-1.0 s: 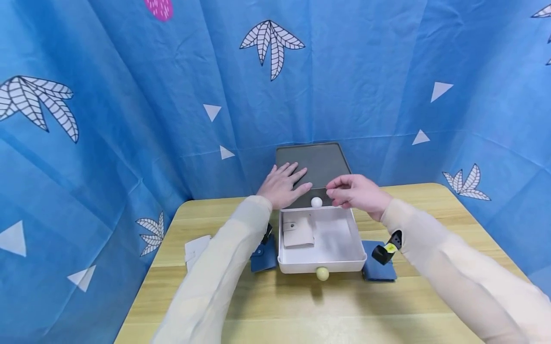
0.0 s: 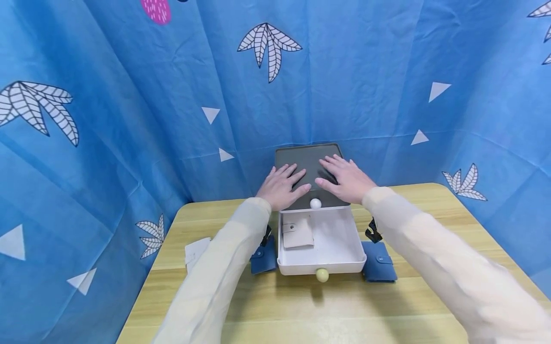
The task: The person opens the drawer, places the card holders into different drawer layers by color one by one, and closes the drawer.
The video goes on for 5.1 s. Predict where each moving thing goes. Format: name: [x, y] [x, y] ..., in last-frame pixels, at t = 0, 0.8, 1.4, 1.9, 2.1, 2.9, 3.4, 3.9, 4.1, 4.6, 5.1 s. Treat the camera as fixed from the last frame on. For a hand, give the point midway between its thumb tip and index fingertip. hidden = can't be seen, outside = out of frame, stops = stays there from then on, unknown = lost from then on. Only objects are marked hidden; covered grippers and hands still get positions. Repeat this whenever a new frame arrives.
white card holder: [196, 252] [196, 252] [196, 252] [200, 251] [202, 250] [207, 249] [202, 253] [203, 253] [202, 253] [208, 254] [216, 256]

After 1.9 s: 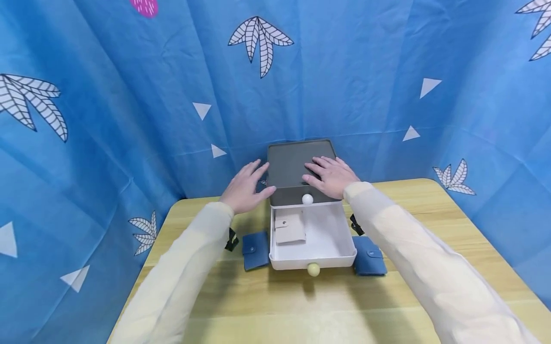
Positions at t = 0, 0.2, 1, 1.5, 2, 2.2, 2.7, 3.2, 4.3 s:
white card holder: [192, 246] [194, 245] [200, 243] [195, 246] [196, 246] [196, 246] [201, 248] [209, 249] [217, 247]
left hand: [268, 175] [252, 183] [196, 232] [187, 249] [190, 249] [190, 249] [189, 246] [199, 243] [203, 246]

